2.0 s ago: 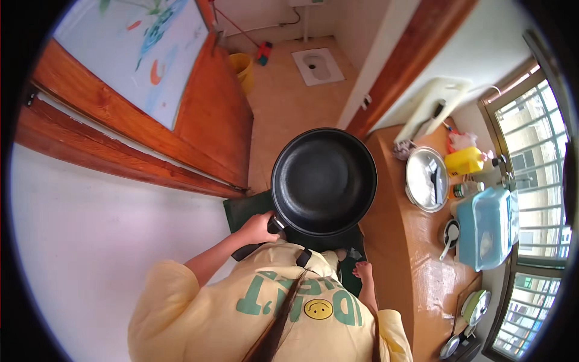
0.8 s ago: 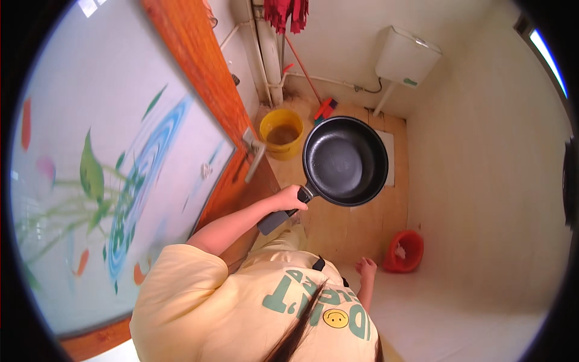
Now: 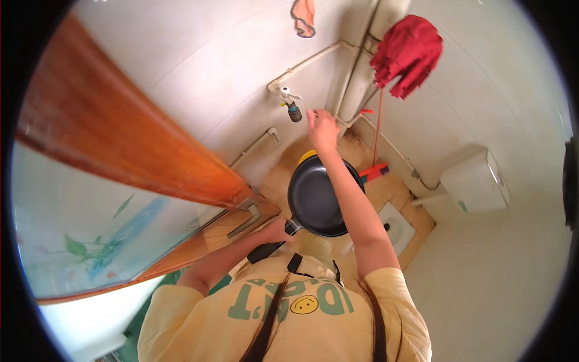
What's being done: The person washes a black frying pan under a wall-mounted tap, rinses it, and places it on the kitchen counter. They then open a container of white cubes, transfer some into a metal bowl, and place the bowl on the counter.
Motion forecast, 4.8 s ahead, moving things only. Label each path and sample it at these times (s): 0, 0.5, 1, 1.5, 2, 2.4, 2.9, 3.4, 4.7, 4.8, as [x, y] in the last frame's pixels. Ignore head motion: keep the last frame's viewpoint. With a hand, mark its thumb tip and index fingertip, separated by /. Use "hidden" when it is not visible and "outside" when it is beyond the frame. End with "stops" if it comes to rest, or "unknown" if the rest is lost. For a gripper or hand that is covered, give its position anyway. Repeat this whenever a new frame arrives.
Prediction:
black frying pan: [320, 196] [305, 162] [307, 146] [309, 139] [305, 137] [308, 140] [311, 143] [309, 140] [311, 150] [312, 149]
orange dishcloth with gray edging: [303, 18] [303, 18] [302, 2] outside [335, 76] [327, 160] [328, 150] [304, 165] [334, 154] [331, 170]
left hand: [291, 240]/[287, 231] [308, 203]/[300, 204] [312, 186]/[305, 187] [315, 180]/[310, 181] [310, 180]/[305, 180] [315, 184]/[308, 183] [318, 185]/[312, 184] [316, 183]/[308, 183] [318, 189]/[313, 190] [318, 189]/[312, 189]
right hand: [308, 114]/[315, 114] [291, 80]/[295, 82] outside outside [332, 52]/[333, 56] [323, 163]/[321, 164] [326, 156]/[318, 145] [305, 162]/[301, 157] [333, 156]/[333, 151] [330, 170]/[330, 167]

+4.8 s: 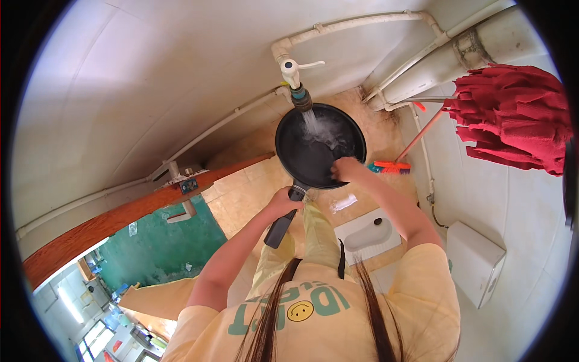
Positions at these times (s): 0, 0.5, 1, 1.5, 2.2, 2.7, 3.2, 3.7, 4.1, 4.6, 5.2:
black frying pan: [320, 147] [312, 146] [310, 136] [314, 140] [308, 140] [314, 145] [317, 142] [313, 143] [314, 141] [314, 150] [320, 158]
orange dishcloth with gray edging: [337, 170] [317, 119] [298, 157] [343, 142] [323, 122] [297, 133] [303, 158] [333, 137] [308, 164] [303, 127] [332, 139]
left hand: [302, 205]/[298, 198] [300, 205]/[295, 198] [300, 199]/[292, 190] [302, 201]/[295, 193] [304, 201]/[299, 195] [307, 202]/[302, 197] [307, 202]/[302, 197] [304, 203]/[296, 195] [303, 198]/[297, 193] [308, 205]/[301, 201] [318, 194]/[314, 198]
right hand: [335, 173]/[338, 169] [311, 126]/[310, 121] [292, 158]/[296, 157] [340, 147]/[343, 142] [317, 130]/[316, 119] [301, 144]/[298, 135] [295, 169]/[297, 165] [327, 136]/[324, 136] [308, 171]/[302, 169] [303, 138]/[297, 132] [327, 135]/[323, 129]

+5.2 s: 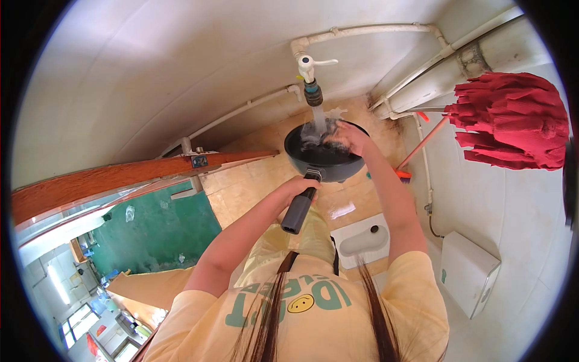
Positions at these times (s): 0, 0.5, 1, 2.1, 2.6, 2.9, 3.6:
black frying pan: [326, 152] [340, 148] [346, 138] [345, 143] [339, 142] [339, 143] [327, 139]
orange dishcloth with gray edging: [337, 138] [372, 110] [408, 84] hidden hidden hidden [303, 157]
left hand: [321, 186]/[317, 190] [330, 171]/[329, 178] [333, 161]/[335, 168] [342, 171]/[339, 176] [337, 171]/[336, 175] [337, 171]/[335, 174] [326, 191]/[320, 185]
right hand: [334, 132]/[330, 127] [371, 92]/[373, 94] [422, 49]/[417, 58] unknown

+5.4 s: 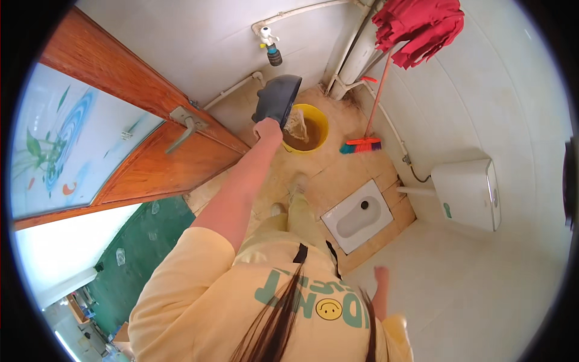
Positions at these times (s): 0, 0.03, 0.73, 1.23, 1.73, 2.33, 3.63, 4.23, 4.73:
black frying pan: [278, 100] [278, 102] [263, 149] [194, 241] [179, 259] [178, 245] [280, 125] [283, 81] [281, 76]
left hand: [274, 134]/[272, 131] [277, 136]/[276, 133] [256, 180]/[255, 176] [214, 257]/[212, 256] [195, 263]/[195, 265] [194, 259]/[195, 260] [273, 172]/[268, 169] [290, 134]/[282, 130] [293, 128]/[284, 126]
right hand: [378, 260]/[381, 262] [374, 278]/[377, 280] [401, 207]/[400, 201] [372, 178]/[375, 179] [288, 149]/[285, 148] [272, 151]/[269, 151] [279, 44]/[285, 42] [290, 27]/[283, 28] [290, 28]/[278, 25]

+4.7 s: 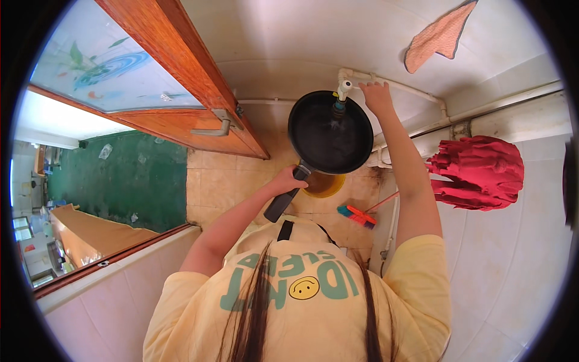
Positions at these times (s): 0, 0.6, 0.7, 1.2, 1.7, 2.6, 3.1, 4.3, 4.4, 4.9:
right hand: [368, 93]/[361, 82] [371, 243]/[376, 239] [367, 258]/[369, 257] [368, 235]/[367, 235] [366, 258]/[364, 260] [369, 251]/[368, 251] [358, 218]/[357, 219] [345, 163]/[345, 162] [345, 165]/[344, 164] [343, 166]/[342, 166]

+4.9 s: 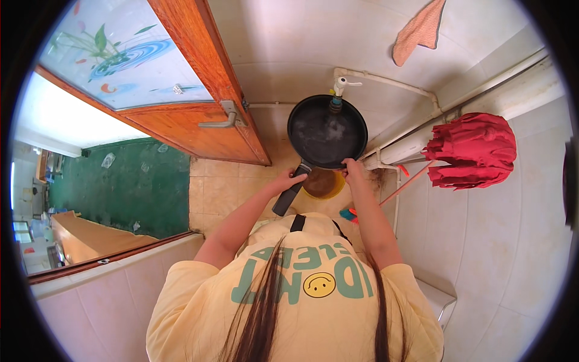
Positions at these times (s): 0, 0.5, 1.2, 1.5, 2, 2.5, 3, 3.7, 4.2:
black frying pan: [327, 133] [330, 132] [332, 134] [336, 134] [336, 136] [332, 139] [320, 168] [214, 214] [136, 195]
white tap lever: [351, 83] [351, 83] [347, 80] [347, 85] [348, 85] [340, 84] stops
left hand: [305, 175]/[298, 175] [260, 169]/[259, 176] [357, 92]/[358, 82] [356, 93]/[357, 84] [353, 94]/[357, 86] [339, 105]/[345, 98] [246, 210]/[244, 205] [219, 261]/[212, 252] [158, 226]/[156, 226]
right hand: [343, 161]/[342, 161] [345, 160]/[344, 161] [341, 162]/[341, 161] [344, 162]/[344, 161] [343, 164]/[344, 164] [343, 168]/[343, 168] [332, 198]/[335, 197] [237, 234]/[240, 233] [158, 193]/[158, 192]

